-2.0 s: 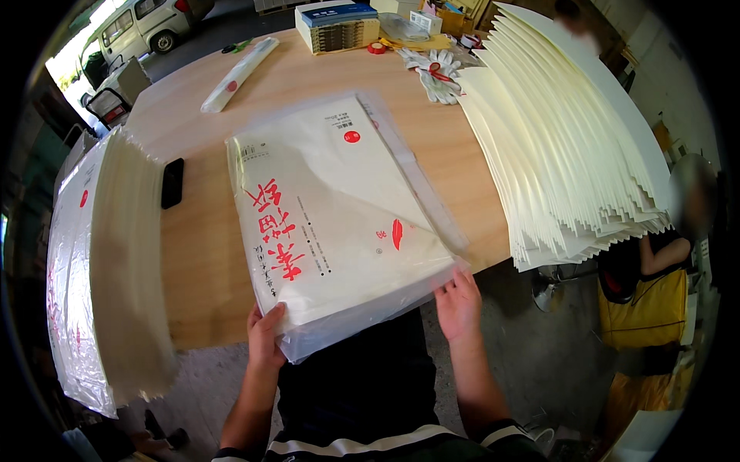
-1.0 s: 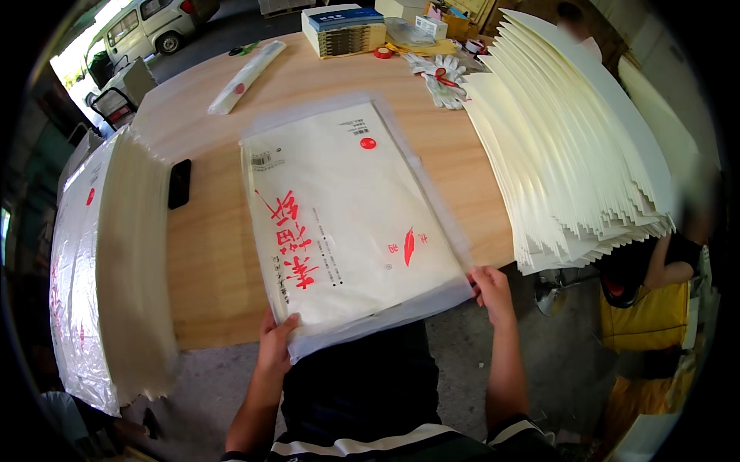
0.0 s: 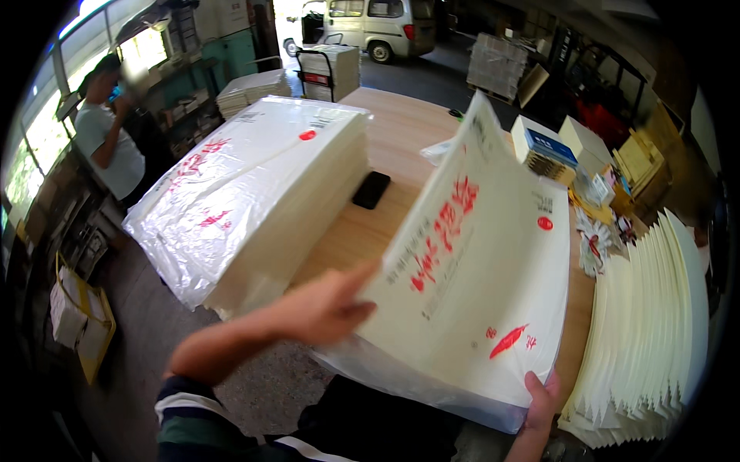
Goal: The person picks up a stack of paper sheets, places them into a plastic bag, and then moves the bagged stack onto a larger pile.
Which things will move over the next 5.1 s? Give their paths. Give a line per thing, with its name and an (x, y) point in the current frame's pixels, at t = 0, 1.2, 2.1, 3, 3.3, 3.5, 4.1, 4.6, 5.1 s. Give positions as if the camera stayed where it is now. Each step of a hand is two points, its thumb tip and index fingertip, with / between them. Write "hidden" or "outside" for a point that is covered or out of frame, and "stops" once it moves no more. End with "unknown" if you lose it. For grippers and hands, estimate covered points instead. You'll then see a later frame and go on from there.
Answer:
paper pack in red-printed plastic bag: (486, 271) (239, 177) (252, 175) (255, 163) (261, 160) (259, 164) (249, 153) stops
clear plastic bag with red print: hidden (492, 278) (492, 278) (492, 278) (492, 278) (492, 278) (492, 278) (488, 295) (492, 308)
left hand: (370, 307)/(381, 260) (157, 179)/(158, 185) (139, 212)/(151, 206) (146, 243)/(153, 241) (156, 282)/(160, 280) (153, 276)/(156, 275) (149, 213)/(146, 211) (441, 346)/(453, 322) (409, 352)/(421, 350)
right hand: (528, 374)/(532, 348) (263, 228)/(297, 220) (375, 102)/(382, 107) (364, 107)/(357, 128) (376, 107)/(362, 123) (374, 110)/(358, 127) (431, 228)/(437, 208) (473, 387)/(482, 378) (477, 403)/(478, 401)

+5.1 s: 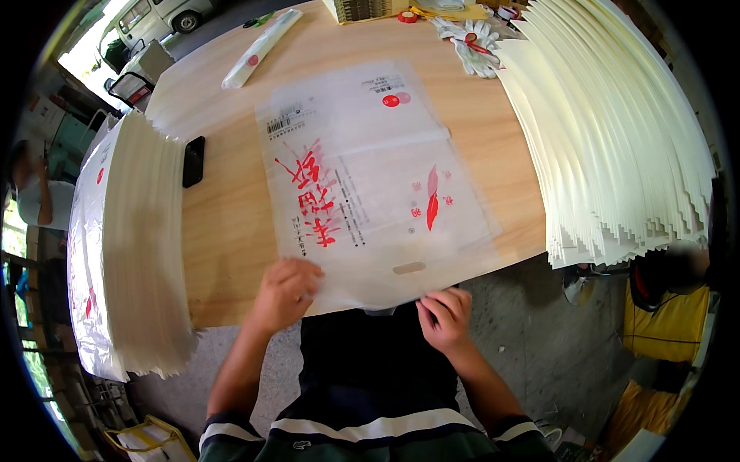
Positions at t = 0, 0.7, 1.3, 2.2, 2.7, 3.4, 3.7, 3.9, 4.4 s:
clear plastic bag with red print: (370, 185) (362, 199) (376, 203) (384, 209) (367, 180) (347, 132) outside (341, 125) (358, 110)
left hand: (308, 292)/(313, 286) (376, 334)/(366, 317) (330, 235)/(337, 220) (355, 259)/(355, 227) (312, 215)/(310, 188) (258, 119)/(254, 106) (202, 67)/(195, 51) (266, 145)/(253, 125) (286, 111)/(298, 69)
right hand: (426, 300)/(424, 298) (393, 308)/(392, 309) (421, 301)/(421, 297) (439, 263)/(444, 241) (456, 225)/(457, 213) (433, 99)/(433, 79) (440, 28)/(434, 6) (429, 127)/(425, 122) (397, 178)/(431, 138)

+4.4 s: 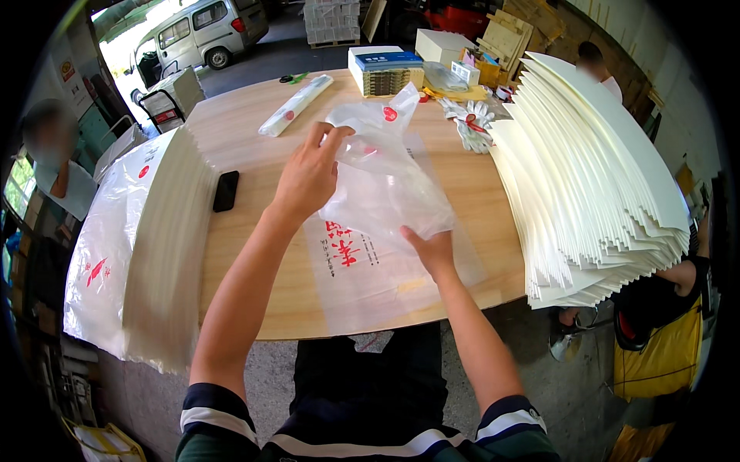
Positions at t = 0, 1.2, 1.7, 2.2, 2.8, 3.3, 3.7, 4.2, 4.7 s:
clear plastic bag with red print: (379, 173) (362, 196) (378, 179) (375, 191) stops
thin stack of white paper sheets: (616, 125) (616, 125) (616, 125) (616, 125) (636, 133) (609, 226) (586, 232) (557, 252) (563, 241)
left hand: (333, 164)/(349, 135) (361, 221)/(335, 149) (301, 182)/(309, 165) (310, 250)/(322, 231) (429, 278)/(447, 258) (571, 219)/(572, 213) (537, 242)/(540, 216) (460, 315)/(466, 276) (475, 373)/(491, 325)
right hand: (403, 229)/(431, 200) (405, 208)/(410, 201) (437, 189)/(443, 173) (653, 255)/(666, 249) (672, 221)/(675, 211) (562, 387)/(574, 364) (673, 272)/(654, 266) (607, 354)/(606, 341) (479, 370)/(485, 353)

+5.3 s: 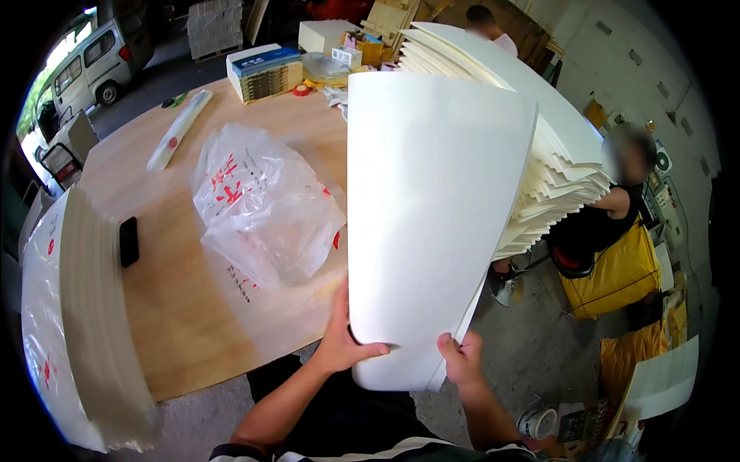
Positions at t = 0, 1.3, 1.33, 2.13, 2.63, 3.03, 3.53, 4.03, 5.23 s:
clear plastic bag with red print: (266, 206) (248, 194) (250, 195) (317, 213) (307, 215) (267, 221) (261, 231) (271, 244) (281, 245)
thin stack of white paper sheets: (428, 219) (363, 293) (361, 292) (316, 233) (319, 238) (275, 238) (266, 242) (274, 252) (290, 258)
left hand: (390, 344)/(350, 276) (220, 241)/(220, 235) (226, 243)/(227, 237) (304, 339)/(273, 308) (273, 350)/(270, 345) (257, 357)/(250, 340) (286, 347)/(263, 304) (274, 306)/(277, 298) (283, 322)/(278, 313)
right hand: (442, 336)/(435, 330) (439, 352)/(441, 345) (436, 349)/(438, 341) (335, 247)/(339, 220) (326, 218)/(337, 189) (310, 243)/(331, 197) (317, 256)/(311, 231) (340, 358)/(333, 357) (336, 321)/(338, 302)

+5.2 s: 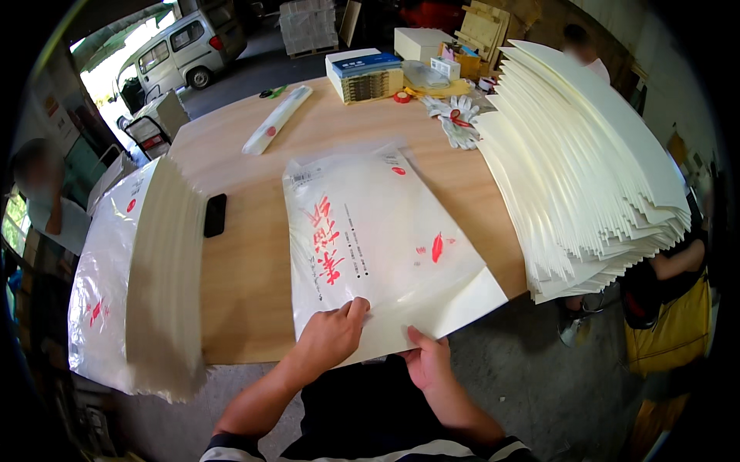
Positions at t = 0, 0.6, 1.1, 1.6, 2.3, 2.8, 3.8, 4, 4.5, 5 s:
clear plastic bag with red print: (372, 240) (370, 241) (370, 234) (373, 236) (389, 229) (388, 231) (384, 233) (387, 233) (385, 236) (391, 239)
thin stack of white paper sheets: (378, 254) (373, 247) (374, 237) (376, 235) (389, 229) (387, 227) (384, 230) (387, 230) (386, 232) (391, 235)
left hand: (360, 314)/(358, 304) (372, 333)/(366, 332) (395, 315)/(396, 304) (441, 305)/(445, 299) (388, 328)/(391, 299) (336, 349)/(331, 350) (327, 295)/(330, 285) (329, 299)/(332, 289) (323, 292)/(327, 281) (320, 291)/(325, 280)
right hand: (410, 322)/(416, 305) (410, 317)/(410, 302) (412, 316)/(409, 301) (408, 317)/(410, 298) (428, 310)/(428, 291) (428, 287)/(427, 271) (484, 294)/(498, 277) (499, 315)/(517, 291) (490, 284)/(490, 273) (511, 297)/(520, 293)

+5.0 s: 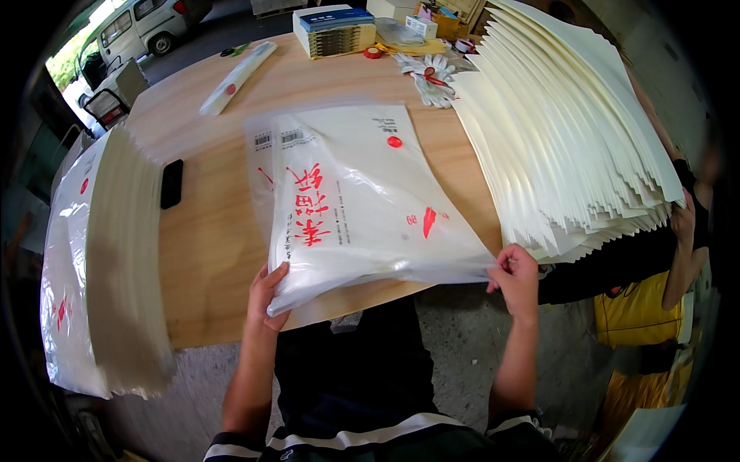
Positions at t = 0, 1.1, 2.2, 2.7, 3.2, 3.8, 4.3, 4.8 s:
clear plastic bag with red print: (361, 206) (360, 220) (354, 222) (357, 217) (358, 215) (46, 224) (79, 276) (70, 258)
thin stack of white paper sheets: (361, 201) (360, 214) (353, 215) (357, 211) (356, 210) (42, 216) (78, 271) (70, 254)
left hand: (285, 264)/(290, 251) (290, 337)/(280, 312) (277, 341)/(274, 346) (284, 300)/(279, 289) (293, 307)/(284, 288) unknown
right hand: (490, 269)/(499, 265) (453, 321)/(461, 319) (463, 320)/(470, 320) (459, 282)/(453, 278) (456, 296)/(454, 276) (100, 279)/(100, 265) (101, 340)/(107, 319) (111, 358)/(98, 301)

